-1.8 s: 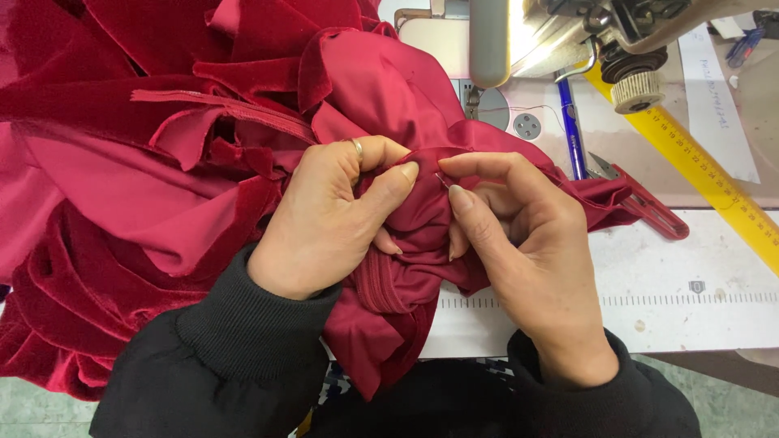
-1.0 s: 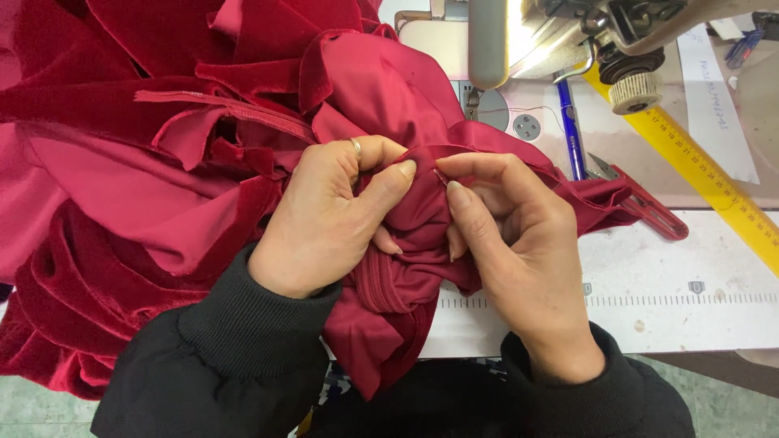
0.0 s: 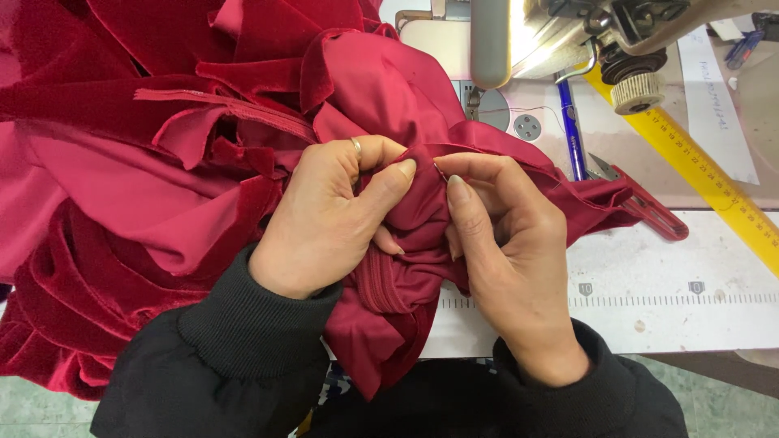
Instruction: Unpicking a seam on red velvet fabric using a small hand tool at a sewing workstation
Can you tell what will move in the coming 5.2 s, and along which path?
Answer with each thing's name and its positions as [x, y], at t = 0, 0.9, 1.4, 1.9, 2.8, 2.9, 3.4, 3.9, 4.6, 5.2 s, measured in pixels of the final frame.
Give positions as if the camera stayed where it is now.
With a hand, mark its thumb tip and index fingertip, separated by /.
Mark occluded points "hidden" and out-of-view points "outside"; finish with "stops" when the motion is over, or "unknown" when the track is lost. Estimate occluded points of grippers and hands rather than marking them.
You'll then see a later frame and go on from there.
blue-handled seam ripper: [447, 179] [445, 182] [444, 181] [442, 179] [443, 179] [444, 179] [479, 239] [479, 240] [516, 198] [501, 198]
left hand: [413, 164]/[413, 192] [413, 166]/[415, 195] [413, 165]/[419, 193] [413, 165]/[416, 193] [413, 165]/[419, 194] [413, 164]/[416, 193] [422, 160]/[416, 191] [416, 161]/[411, 195] [417, 163]/[406, 205] [440, 170]/[426, 202]
right hand: [451, 181]/[436, 168] [446, 191]/[435, 172] [448, 190]/[436, 172] [446, 187]/[434, 168] [449, 184]/[436, 169] [449, 183]/[436, 169] [438, 193]/[428, 173] [438, 193]/[428, 173] [468, 177]/[469, 164] [447, 180]/[448, 199]

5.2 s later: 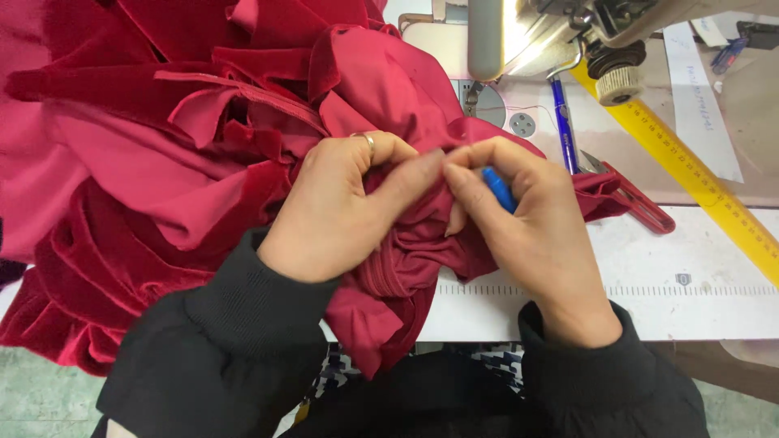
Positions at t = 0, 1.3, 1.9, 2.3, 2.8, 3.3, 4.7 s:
red velvet garment with zipper: [270, 158] [270, 159] [316, 219] [281, 127] [290, 134] [297, 134] [292, 141]
blue-handled seam ripper: [495, 186] [554, 168] [543, 177] [544, 172] [554, 165] [493, 146] [474, 153]
left hand: [439, 159]/[426, 190] [429, 206]/[433, 204] [298, 110]/[389, 122] [441, 206]/[420, 202] [468, 142]/[461, 165] [460, 118]/[436, 158] [457, 125]/[448, 156]
right hand: [445, 170]/[446, 187] [521, 142]/[520, 163] [508, 153]/[509, 168] [518, 146]/[525, 158] [527, 143]/[528, 130] [502, 150]/[489, 131] [481, 157]/[474, 145]

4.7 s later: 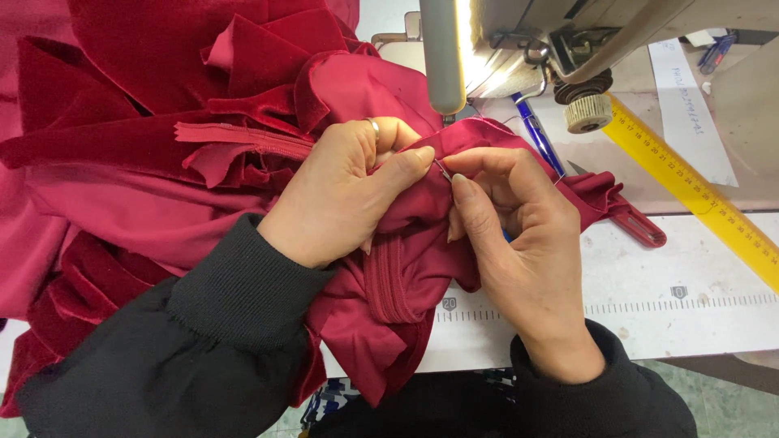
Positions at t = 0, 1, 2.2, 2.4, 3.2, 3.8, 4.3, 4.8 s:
left hand: [431, 149]/[424, 180] [431, 155]/[424, 185] [430, 158]/[435, 177] [432, 161]/[441, 178] [429, 164]/[420, 183] stops

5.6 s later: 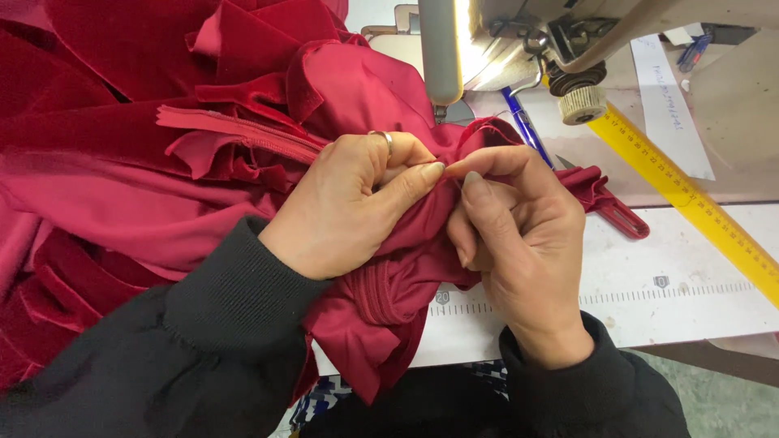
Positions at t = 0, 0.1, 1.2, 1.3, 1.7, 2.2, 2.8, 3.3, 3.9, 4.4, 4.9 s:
blue-handled seam ripper: [484, 216] [488, 220] [450, 179] [450, 179] [448, 178] [447, 178] [445, 178] [445, 174] [494, 197] [554, 168] [449, 179]
left hand: [435, 171]/[418, 203] [422, 174]/[400, 201] [428, 154]/[422, 184] [428, 155]/[422, 186] [428, 154]/[422, 187] [428, 156]/[422, 186] [429, 158]/[426, 188] [433, 163]/[428, 199] [433, 155]/[410, 190] [432, 151]/[397, 188] [404, 124]/[349, 180]
right hand: [477, 178]/[463, 176] [493, 173]/[472, 176] [454, 183]/[447, 168] [455, 181]/[446, 169] [454, 180]/[445, 171] [452, 180]/[443, 171] [452, 184]/[448, 172] [453, 174]/[457, 174] [454, 180]/[457, 172] [525, 155]/[531, 172] [462, 182]/[422, 179]

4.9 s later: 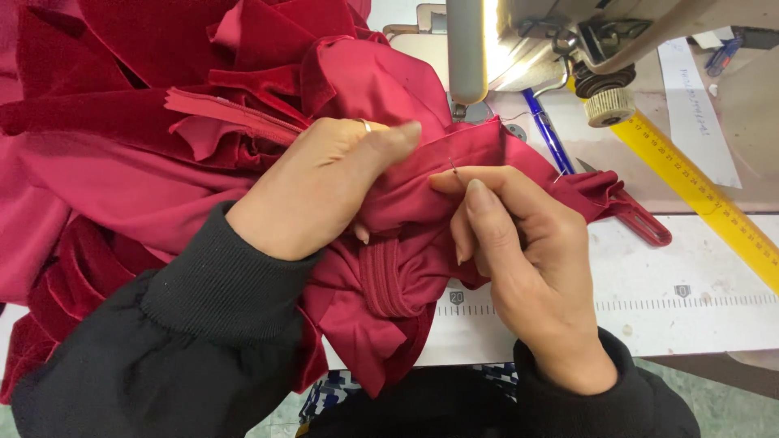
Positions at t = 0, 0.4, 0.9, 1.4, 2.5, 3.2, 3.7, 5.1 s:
blue-handled seam ripper: [463, 184] [438, 190] [432, 191] [434, 189] [431, 181] [446, 178] [437, 182] [446, 186]
left hand: [419, 127]/[363, 182] [409, 159]/[402, 192] [412, 159]/[402, 191] [416, 171]/[414, 197] [423, 171]/[419, 199] [414, 159]/[419, 178] [417, 158]/[417, 184] [430, 172]/[438, 201]
right hand: [475, 187]/[435, 182] [447, 198]/[436, 181] [440, 199]/[433, 185] [441, 195]/[433, 184] [437, 188]/[441, 160] [454, 183]/[442, 171] [445, 190]/[438, 174] [456, 191]/[452, 178]

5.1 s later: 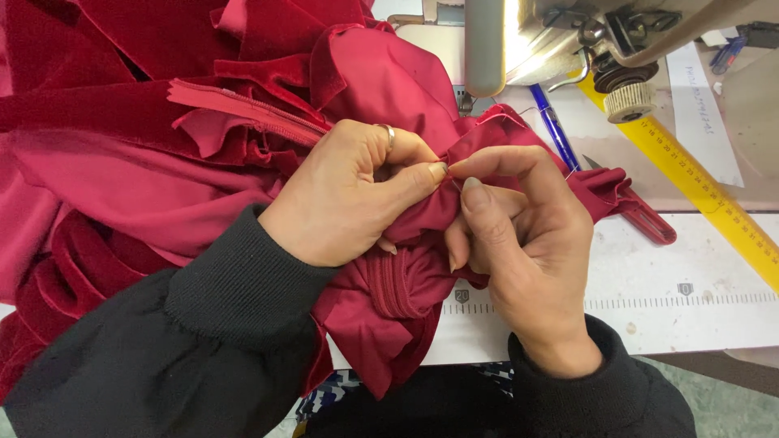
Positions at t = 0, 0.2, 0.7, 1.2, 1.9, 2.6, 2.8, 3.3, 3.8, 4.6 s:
blue-handled seam ripper: [460, 181] [459, 178] [491, 155] [465, 176] [458, 178] [456, 178] [454, 174] [517, 197] [559, 173] [452, 183]
left hand: [441, 168]/[449, 197] [438, 175]/[432, 212] [434, 176]/[426, 212] [436, 148]/[437, 171] [441, 153]/[437, 171] [437, 152]/[437, 182] [440, 160]/[441, 188] [444, 157]/[435, 188] [442, 149]/[426, 184] [428, 151]/[420, 177]
right hand: [471, 187]/[465, 174] [470, 176]/[452, 174] [509, 155]/[465, 177] [475, 176]/[457, 164] [466, 179]/[456, 168] [465, 178]/[456, 173] [463, 173]/[461, 177] [475, 174]/[482, 172] [526, 149]/[536, 170] [461, 189]/[452, 177]

